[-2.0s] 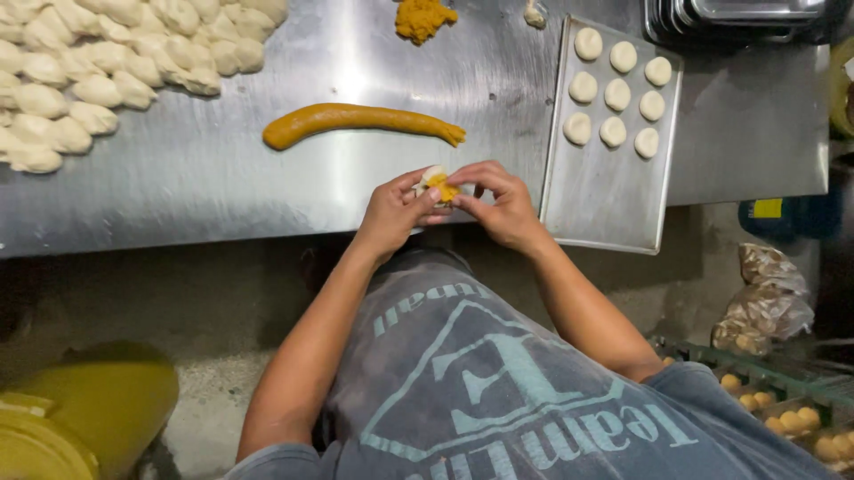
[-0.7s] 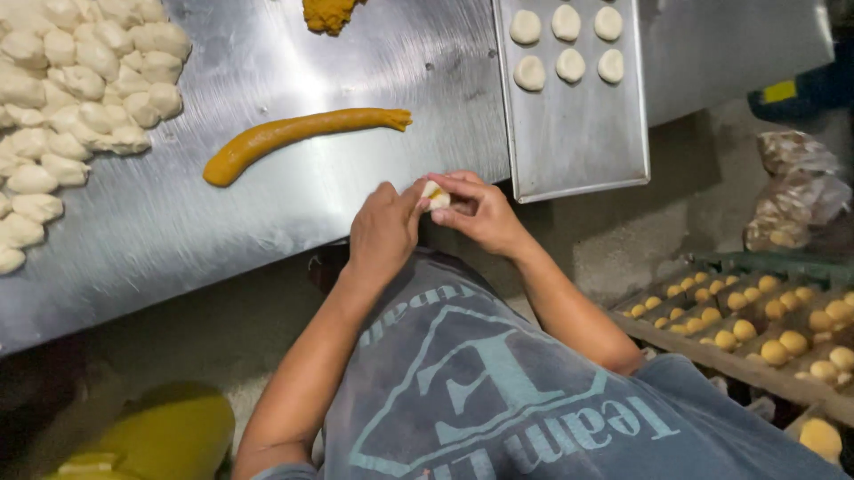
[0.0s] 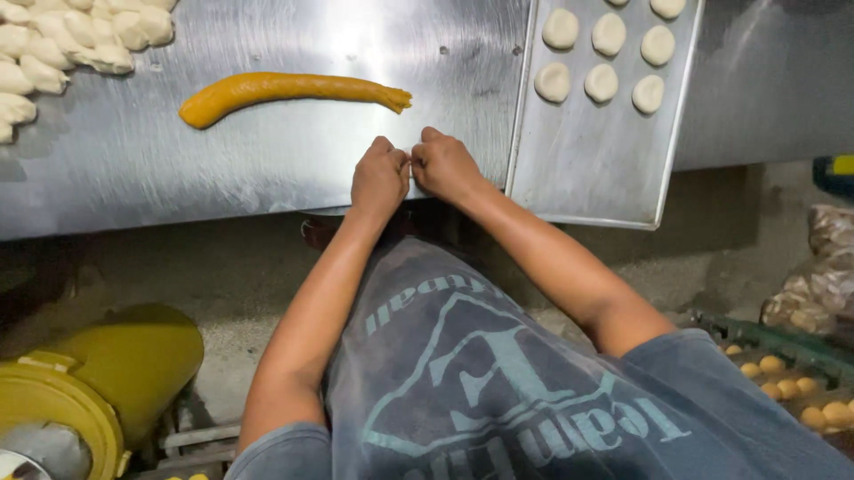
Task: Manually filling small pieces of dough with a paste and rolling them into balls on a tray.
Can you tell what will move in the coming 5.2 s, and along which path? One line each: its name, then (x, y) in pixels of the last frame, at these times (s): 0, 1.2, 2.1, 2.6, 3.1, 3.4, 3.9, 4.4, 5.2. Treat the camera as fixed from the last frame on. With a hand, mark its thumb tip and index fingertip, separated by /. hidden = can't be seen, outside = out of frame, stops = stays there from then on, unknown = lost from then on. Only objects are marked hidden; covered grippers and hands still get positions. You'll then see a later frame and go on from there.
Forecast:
white dough piece: (410, 165) (408, 153) (493, 146) (503, 99) (524, 109) stops
white dough piece: hidden hidden outside outside outside (1, 132) (7, 169) (113, 156) (275, 140)
long orange paste roll: (294, 87) (294, 87) (294, 87) (294, 87) (294, 87) (294, 87) (279, 74) stops
small bit of orange paste: hidden hidden hidden hidden hidden hidden hidden (375, 66) (279, 139)
left hand: (408, 163)/(407, 160) (232, 201)/(240, 174) (21, 124)/outside unknown
right hand: (412, 166)/(416, 165) (417, 104)/(452, 79) (515, 155)/(513, 137) (510, 124)/(514, 101) (528, 104)/(520, 78) (393, 93)/(401, 63) (371, 84)/(377, 60) (381, 73)/(380, 70) (297, 165)/(266, 135)

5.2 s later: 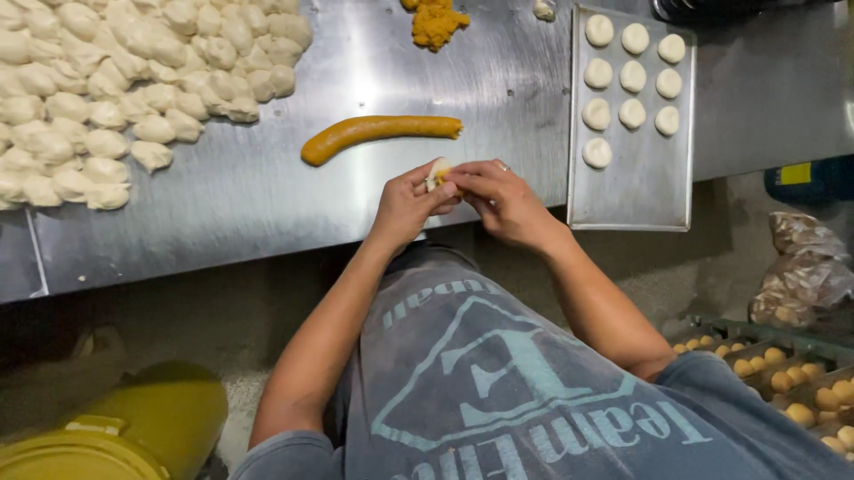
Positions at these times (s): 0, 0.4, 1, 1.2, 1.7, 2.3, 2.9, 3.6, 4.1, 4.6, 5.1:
white dough piece: (438, 177) (404, 195) (428, 188) (481, 185) (554, 171) (533, 167) (520, 174) (550, 157) (616, 172) (634, 137) (628, 146)
white dough piece: hidden hidden hidden hidden hidden hidden hidden hidden (173, 207) (375, 170) (438, 200)
small bit of orange paste: (442, 176) (416, 192) (431, 187) (477, 192) hidden hidden hidden hidden hidden hidden hidden
left hand: (447, 183)/(448, 161) (400, 199)/(411, 169) (434, 195)/(434, 168) (473, 186)/(478, 158) (533, 176)/(535, 162) (510, 172)/(512, 161) (451, 208)/(455, 192) (251, 192)/(242, 178) (197, 207)/(171, 205) (366, 173)/(366, 164) (435, 195)/(432, 184)
right hand: (468, 197)/(450, 174) (425, 201)/(418, 179) (447, 187)/(446, 170) (483, 189)/(482, 172) (539, 179)/(540, 167) (535, 178)/(536, 154) (531, 159)/(525, 157) (549, 141)/(575, 119) (628, 183)/(620, 168) (624, 155)/(629, 136) (564, 175)/(571, 152)

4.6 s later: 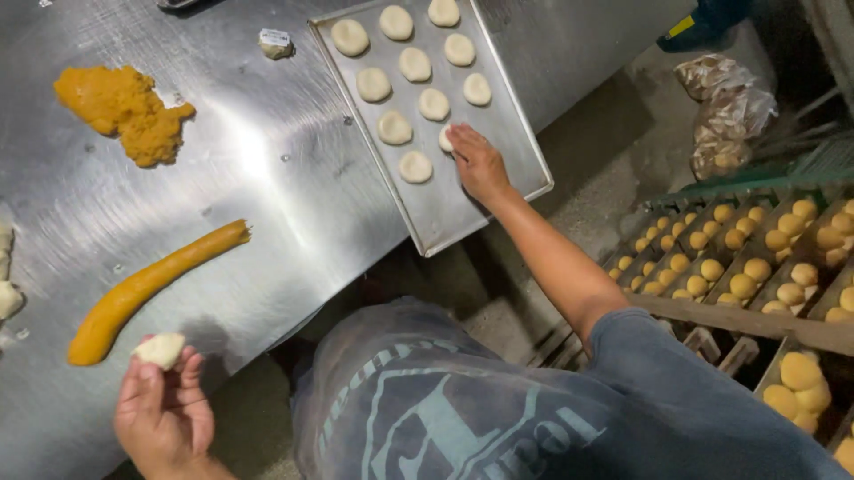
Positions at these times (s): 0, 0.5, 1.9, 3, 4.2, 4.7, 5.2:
white dough piece: (160, 351) (254, 338) outside (115, 397) (321, 284) (326, 262) (312, 262)
long orange paste roll: (151, 279) (151, 279) (135, 289) (138, 275) stops
small bit of orange paste: hidden hidden (237, 234) (168, 361) hidden hidden hidden
left hand: (144, 367)/(146, 351) (252, 328)/(246, 315) (73, 441)/(88, 424) (157, 377)/(156, 335) (333, 276)/(321, 251) (326, 250)/(322, 246) (314, 251)/(310, 245)
right hand: (458, 152)/(451, 132) (391, 222)/(390, 190) (243, 220)/(249, 213) (177, 365)/(161, 342) (348, 264)/(331, 248) (333, 244)/(328, 239) (340, 247)/(323, 237)

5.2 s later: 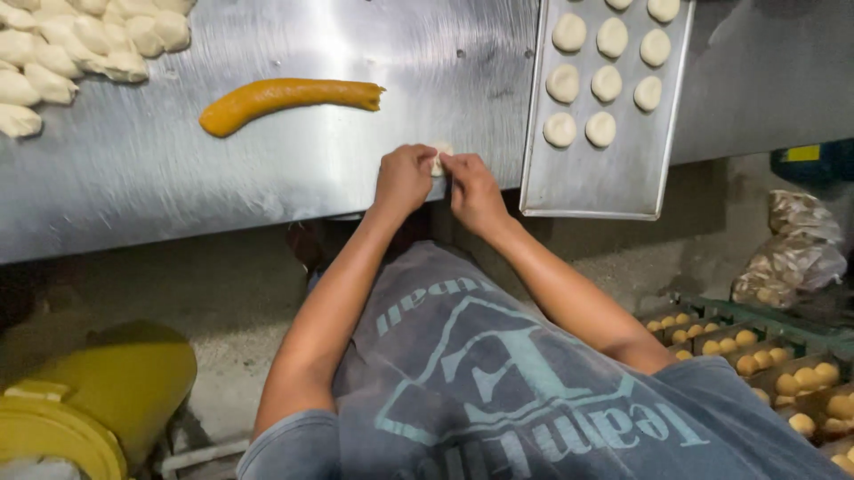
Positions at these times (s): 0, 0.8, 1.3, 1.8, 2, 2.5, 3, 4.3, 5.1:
white dough piece: (439, 160) (447, 159) (465, 187) (631, 154) (622, 135) (605, 137) (583, 140) stops
white dough piece: hidden hidden (105, 134) (140, 171) (180, 174) (338, 170) (295, 162) (269, 176) (289, 151)
small bit of orange paste: hidden hidden hidden hidden hidden hidden hidden (334, 157) (291, 153)
left hand: (429, 160)/(427, 154) (198, 190)/(199, 175) (121, 146)/(99, 131) (137, 193)/(142, 172) (158, 194)/(173, 177) (328, 168)/(327, 159) (288, 163)/(296, 159) (263, 178)/(268, 167) (271, 155)/(288, 128)
right hand: (453, 169)/(446, 152) (460, 116)/(489, 82) (479, 192)/(502, 178) (619, 164)/(628, 149) (607, 153)/(617, 134) (576, 136)/(584, 114) (343, 142)/(342, 128) (347, 158)/(332, 141) (304, 159)/(297, 139)

